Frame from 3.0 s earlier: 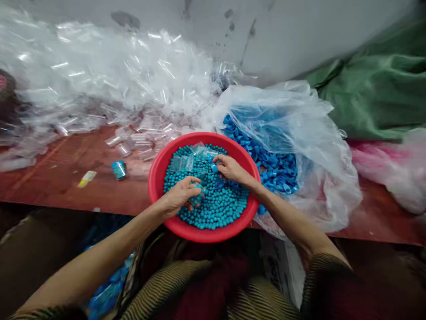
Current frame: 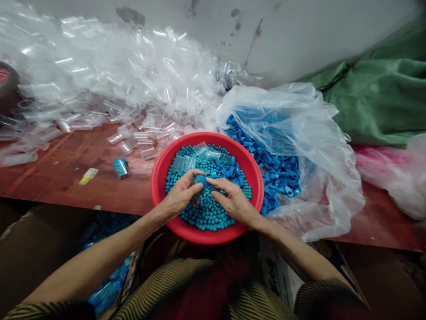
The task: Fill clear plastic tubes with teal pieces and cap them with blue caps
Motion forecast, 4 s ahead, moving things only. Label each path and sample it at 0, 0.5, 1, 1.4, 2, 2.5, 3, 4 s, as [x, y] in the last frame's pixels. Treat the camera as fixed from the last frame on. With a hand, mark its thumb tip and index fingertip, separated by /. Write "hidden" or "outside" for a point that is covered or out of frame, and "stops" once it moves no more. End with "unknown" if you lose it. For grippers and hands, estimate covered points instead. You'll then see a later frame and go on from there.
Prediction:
clear plastic tube: [199, 188] [202, 186] [196, 191] [201, 192] [194, 187] [133, 168] [140, 155] [140, 155]
blue cap: [202, 180] [207, 181] [195, 182] [203, 181] [193, 180] [138, 163] [138, 149] [138, 149]
left hand: [207, 184]/[205, 176] [208, 187]/[206, 173] [204, 186]/[202, 183] [208, 186]/[206, 175] [197, 183]/[197, 176] [141, 172]/[136, 159] [202, 190]/[206, 180] [212, 190]/[208, 189]
right hand: [212, 193]/[205, 181] [203, 197]/[202, 178] [190, 207]/[194, 172] [194, 206]/[199, 172] [191, 205]/[191, 171] [205, 186]/[200, 186] [205, 189]/[205, 184] [218, 182]/[214, 181]

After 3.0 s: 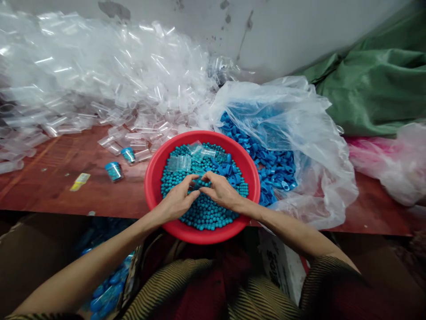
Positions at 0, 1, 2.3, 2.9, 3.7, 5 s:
left hand: [198, 191]/[201, 180] [207, 190]/[203, 189] [196, 179]/[193, 175] [195, 179]/[191, 174] [200, 184]/[197, 178] [200, 186]/[198, 178]
right hand: [201, 189]/[201, 184] [214, 181]/[210, 180] [221, 181]/[209, 181] [207, 186]/[206, 185] [205, 182]/[202, 177] [203, 188]/[197, 189]

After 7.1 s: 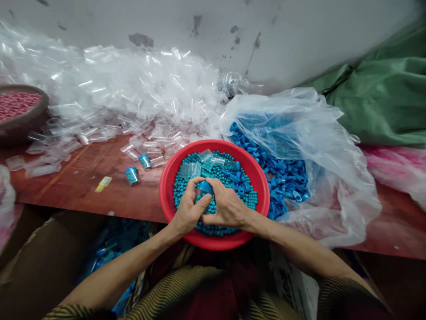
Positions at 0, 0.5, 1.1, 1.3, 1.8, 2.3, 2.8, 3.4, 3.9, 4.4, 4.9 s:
clear plastic tube: [203, 196] [190, 191] [144, 176] stops
blue cap: [205, 188] [193, 184] [148, 171] stops
clear plastic tube: hidden hidden hidden hidden [199, 173] [199, 192] [201, 196] [202, 195] [204, 191] [203, 195] [203, 196]
blue cap: hidden hidden hidden hidden hidden [236, 178] [220, 188] [216, 184] [212, 189] [207, 190] [206, 188]
left hand: [210, 195]/[206, 183] [195, 191]/[192, 178] [152, 179]/[148, 169] [188, 185]/[191, 178] [210, 177]/[211, 169] [209, 191]/[205, 185] [212, 194]/[208, 189] [212, 195]/[209, 190] [211, 194]/[209, 181] [211, 194]/[208, 187] [213, 194]/[209, 178]
right hand: [201, 213]/[201, 180] [200, 211]/[199, 176] [211, 184]/[208, 185] [211, 184]/[209, 187] [208, 171]/[206, 172] [239, 179]/[238, 184] [228, 183]/[227, 186] [217, 191]/[216, 185] [212, 190]/[212, 193] [217, 194]/[211, 184] [201, 218]/[205, 179]

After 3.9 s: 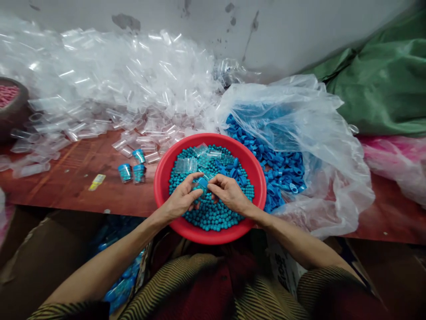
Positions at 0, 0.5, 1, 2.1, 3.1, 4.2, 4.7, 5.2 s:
clear plastic tube: [200, 187] [199, 190] [199, 191] hidden [122, 195] stops
blue cap: [207, 184] [203, 185] [201, 183] hidden [134, 191] stops
left hand: [206, 190]/[204, 177] [206, 190]/[203, 183] [207, 190]/[204, 174] [160, 179]/[162, 170] [225, 177]/[221, 182] [207, 179]/[209, 173] [209, 181]/[211, 185] unknown
right hand: [207, 186]/[207, 188] [212, 190]/[205, 180] [196, 214]/[200, 175] [226, 174]/[223, 177] [228, 174]/[226, 172] [227, 169]/[225, 172] [227, 170]/[223, 171] [228, 169]/[222, 166]

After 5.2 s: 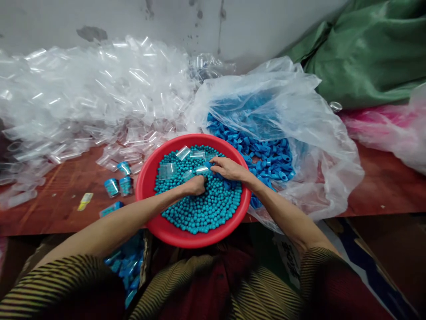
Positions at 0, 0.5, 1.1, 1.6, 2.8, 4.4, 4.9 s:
clear plastic tube: [200, 180] [200, 181] [203, 178] [201, 180] [196, 182] [164, 183] [133, 192]
blue cap: [211, 166] [206, 174] [210, 166] [204, 174] [199, 178] [169, 181] [133, 193]
right hand: [212, 168]/[207, 166] [211, 176]/[207, 175] [213, 168]/[209, 167] [209, 174]/[205, 175] [205, 181]/[199, 184] [188, 206]/[187, 177] [207, 180]/[211, 174]

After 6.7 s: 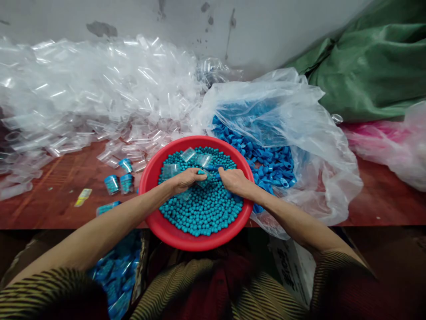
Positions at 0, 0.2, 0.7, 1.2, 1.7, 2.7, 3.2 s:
blue cap: hidden hidden [211, 172] [204, 174] [203, 176] [199, 173] [201, 176]
left hand: [210, 179]/[207, 179] [206, 178]/[203, 178] [207, 180]/[202, 178] [210, 181]/[205, 171] [207, 181]/[207, 172] [204, 179]/[203, 164] [206, 178]/[203, 169]
right hand: [223, 177]/[220, 175] [218, 170]/[217, 173] [210, 176]/[206, 171] [209, 173]/[207, 177] [208, 177]/[206, 180] [198, 190]/[198, 167] [196, 187]/[196, 170]

